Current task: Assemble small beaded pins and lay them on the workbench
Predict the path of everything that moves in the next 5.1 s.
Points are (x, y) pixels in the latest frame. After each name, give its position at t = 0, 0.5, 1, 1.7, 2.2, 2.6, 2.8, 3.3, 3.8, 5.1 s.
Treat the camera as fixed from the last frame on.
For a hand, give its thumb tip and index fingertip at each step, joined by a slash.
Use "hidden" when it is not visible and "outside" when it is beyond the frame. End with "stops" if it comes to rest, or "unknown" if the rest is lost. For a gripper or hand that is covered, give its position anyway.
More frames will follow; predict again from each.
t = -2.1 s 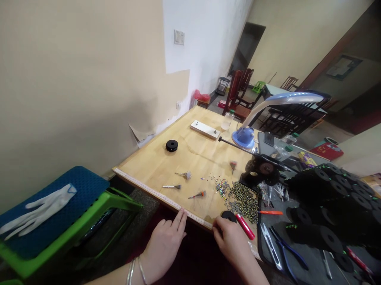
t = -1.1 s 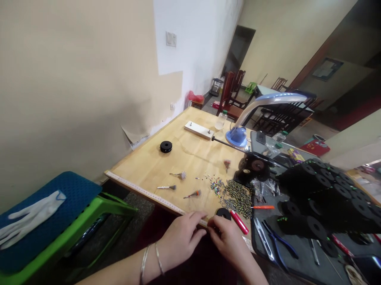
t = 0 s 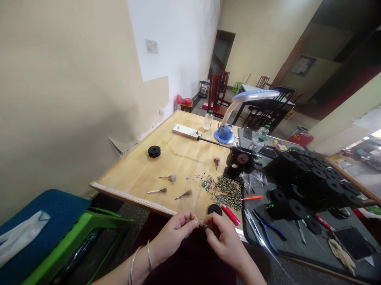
thin line with small beads: (202, 224) (204, 224) (208, 220) (210, 219) (208, 215) (209, 214) (209, 213) (213, 214) (210, 215) (205, 206)
left hand: (200, 221)/(195, 228) (201, 221)/(195, 227) (207, 221)/(200, 225) (209, 218)/(201, 222) (207, 214)/(201, 219) (208, 213)/(202, 218) (210, 214)/(203, 219) (209, 213)/(202, 218) (209, 212)/(200, 219) (201, 206)/(195, 210)
right hand: (209, 230)/(205, 229) (214, 226)/(211, 230) (222, 222)/(218, 227) (213, 220)/(211, 225) (216, 218)/(215, 225) (218, 220)/(216, 225) (218, 221)/(213, 220) (216, 216)/(214, 214) (212, 217)/(210, 221) (239, 213)/(235, 210)

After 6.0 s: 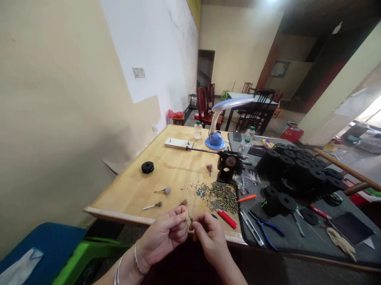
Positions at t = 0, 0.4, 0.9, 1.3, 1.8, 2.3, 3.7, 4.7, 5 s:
left hand: (187, 215)/(181, 220) (187, 213)/(180, 220) (186, 211)/(181, 216) (189, 212)/(183, 219) (190, 212)/(183, 218) (191, 211)/(183, 218) (193, 212)/(185, 218) (195, 215)/(189, 221) (194, 215)/(189, 220)
right hand: (193, 221)/(193, 229) (194, 222)/(192, 229) (195, 222)/(193, 228) (197, 220)/(192, 223) (194, 218)/(192, 223) (195, 222)/(193, 227) (197, 222)/(197, 229) (196, 217)/(195, 220) (198, 219)/(198, 225)

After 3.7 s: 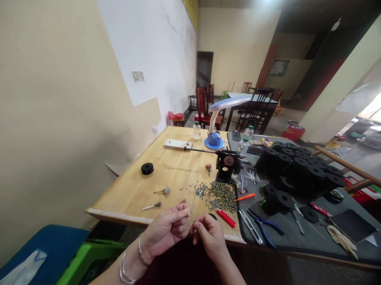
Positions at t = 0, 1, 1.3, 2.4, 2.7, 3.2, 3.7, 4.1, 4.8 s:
thin line with small beads: (192, 222) (192, 219) (192, 219) (190, 219) (188, 217) (186, 217) (184, 218) (183, 218) (187, 224)
left hand: (190, 210)/(182, 216) (192, 213)/(186, 219) (191, 214)/(186, 218) (186, 214)/(182, 217) (184, 212)/(180, 216) (177, 212)/(175, 218) (175, 221)/(179, 216) (183, 219)/(183, 224) (185, 220)/(182, 227)
right hand: (194, 221)/(195, 228) (194, 215)/(193, 219) (196, 218)/(196, 224) (192, 217)/(192, 223) (194, 216)/(193, 218) (200, 219)/(196, 216) (191, 216)/(184, 210) (188, 220)/(184, 212) (196, 222)/(195, 229)

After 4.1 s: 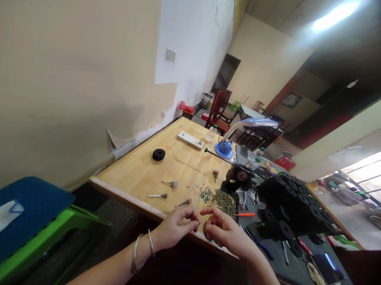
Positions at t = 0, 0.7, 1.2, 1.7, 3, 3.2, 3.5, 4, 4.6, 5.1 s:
thin line with small beads: (199, 222) (202, 229) (203, 233) (206, 230) (206, 231) (205, 231) (206, 229) (205, 233) stops
left hand: (199, 223)/(199, 228) (202, 225)/(197, 230) (199, 228)/(197, 238) (207, 229)/(200, 233) (208, 227)/(201, 235) (206, 226)/(201, 236) (209, 227)/(203, 234) (206, 231)/(200, 237) (204, 230)/(198, 237) (202, 233)/(196, 242)
right hand: (206, 226)/(201, 216) (210, 230)/(208, 236) (214, 224)/(213, 232) (214, 226)/(213, 233) (212, 228)/(210, 236) (211, 227)/(209, 235) (210, 228)/(209, 235) (211, 229)/(209, 238) (210, 231)/(210, 238) (209, 232)/(206, 239)

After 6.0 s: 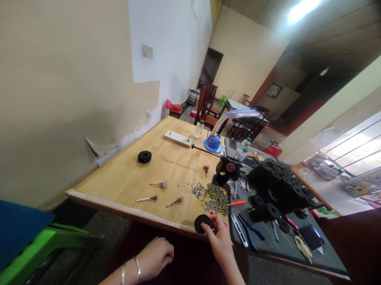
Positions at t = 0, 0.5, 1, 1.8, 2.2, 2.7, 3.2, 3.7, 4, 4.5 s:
black foam line spool: (202, 224) (194, 233) (189, 219) (190, 210) (189, 207) (189, 207) (190, 213) (196, 217) (196, 222) (194, 222)
left hand: (171, 262)/(171, 268) (194, 235)/(198, 224) (190, 215)/(189, 209) (190, 210)/(184, 209) (190, 207)/(183, 206) (189, 208)/(182, 207) (186, 213)/(187, 209) (194, 215)/(189, 213) (194, 222)/(190, 219) (193, 221)/(188, 218)
right hand: (204, 223)/(207, 222) (197, 233)/(196, 231) (192, 241)/(190, 251) (185, 238)/(183, 244) (197, 241)/(193, 247) (192, 246)/(187, 252) (204, 233)/(198, 228) (208, 225)/(199, 226) (204, 223)/(198, 229) (211, 225)/(203, 224)

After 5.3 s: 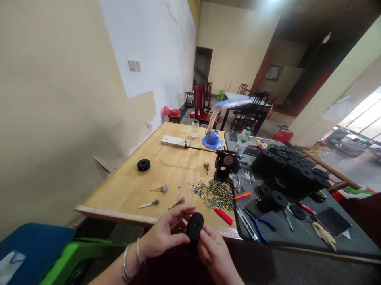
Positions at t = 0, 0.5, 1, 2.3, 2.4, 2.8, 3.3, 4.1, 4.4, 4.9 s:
black foam line spool: (195, 227) (192, 211) (197, 231) (192, 242) (193, 241) (194, 237) (195, 234) stops
left hand: (190, 239)/(196, 209) (191, 217)/(190, 200) (194, 246)/(200, 218) (189, 238)/(193, 234) (189, 238)/(193, 233) (187, 236)/(193, 231) (189, 238)/(192, 228) (204, 233)/(199, 227) (201, 228)/(196, 231) (196, 233)/(193, 232)
right hand: (201, 228)/(192, 232) (197, 230)/(194, 239) (205, 219)/(204, 228) (201, 235)/(200, 237) (201, 235)/(199, 234) (201, 233)/(199, 231) (200, 233)/(199, 231) (203, 234)/(199, 236) (203, 234)/(201, 229) (207, 232)/(203, 238)

